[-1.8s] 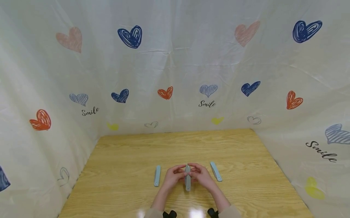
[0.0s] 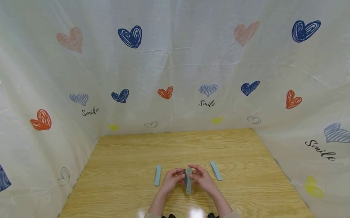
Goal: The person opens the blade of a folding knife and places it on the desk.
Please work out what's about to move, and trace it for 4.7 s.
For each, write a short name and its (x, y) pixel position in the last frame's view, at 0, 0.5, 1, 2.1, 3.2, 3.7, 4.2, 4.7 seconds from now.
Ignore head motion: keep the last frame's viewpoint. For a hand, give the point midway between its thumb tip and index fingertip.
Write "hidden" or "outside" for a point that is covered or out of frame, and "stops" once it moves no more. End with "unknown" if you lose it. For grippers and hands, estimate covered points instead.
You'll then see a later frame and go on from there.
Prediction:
gray-green folding knife: (188, 180) (190, 182) (191, 183) (186, 178) (186, 172) (185, 172) (185, 170) (184, 168)
left hand: (184, 174) (182, 175) (177, 175) (169, 174) (167, 174) stops
right hand: (188, 172) (190, 172) (194, 173) (198, 173) (200, 172) (201, 171) (200, 171) (198, 170)

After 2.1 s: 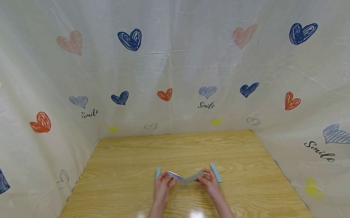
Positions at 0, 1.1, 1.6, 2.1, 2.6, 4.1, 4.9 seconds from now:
gray-green folding knife: (186, 180) (187, 173) (186, 173) (184, 171) (184, 170) (185, 173) (187, 175)
left hand: (169, 176) (167, 176) (165, 176) (165, 176) (164, 175) (168, 179) (158, 176)
right hand: (198, 175) (200, 174) (200, 173) (199, 173) (197, 172) (198, 175) (188, 175)

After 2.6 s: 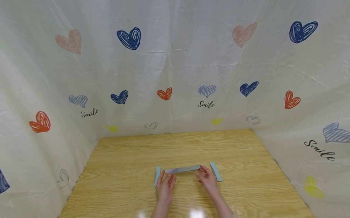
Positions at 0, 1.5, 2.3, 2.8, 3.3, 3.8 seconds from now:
left hand: (164, 174) (168, 178) (158, 176) (147, 175) (148, 175) (151, 175)
right hand: (197, 171) (197, 174) (188, 174) (168, 175) (160, 174) (159, 174)

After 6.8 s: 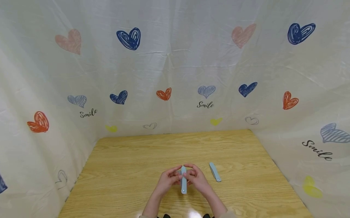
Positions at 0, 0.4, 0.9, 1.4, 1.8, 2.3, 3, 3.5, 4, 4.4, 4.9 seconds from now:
light blue folding knife: (184, 180) (185, 180) (185, 180) (185, 180) (185, 181) (186, 180) (188, 179) (187, 179) (187, 171) (186, 168) (184, 164)
left hand: (180, 172) (181, 173) (181, 174) (181, 174) (181, 173) (181, 171) (178, 169) (173, 168) (170, 164) (168, 164) (165, 163)
right hand: (182, 171) (183, 171) (184, 172) (183, 172) (183, 172) (184, 171) (189, 168) (192, 168) (197, 164) (199, 162) (199, 161)

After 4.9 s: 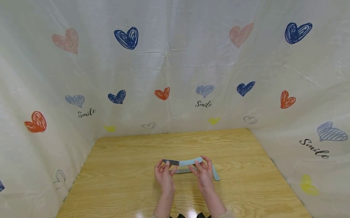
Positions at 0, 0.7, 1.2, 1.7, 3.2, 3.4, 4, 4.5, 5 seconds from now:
left hand: (164, 162) (164, 162) (165, 163) (165, 162) (167, 164) (167, 164) (166, 165) (172, 163) (188, 162)
right hand: (198, 160) (199, 160) (199, 162) (198, 163) (193, 161) (193, 161) (195, 161) (197, 162) (207, 162)

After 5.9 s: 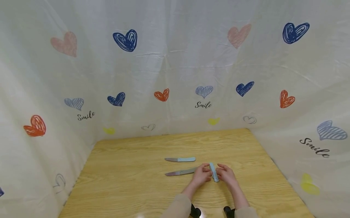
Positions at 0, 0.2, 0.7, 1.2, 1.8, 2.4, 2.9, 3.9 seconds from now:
light blue folding knife: (214, 173) (213, 172) (212, 174) (207, 173) (197, 176) (191, 179) stops
left hand: (210, 171) (211, 172) (209, 171) (204, 168) (194, 168) (187, 172) (187, 171) (183, 170)
right hand: (217, 169) (216, 169) (214, 170) (207, 168) (195, 167) (189, 170) stops

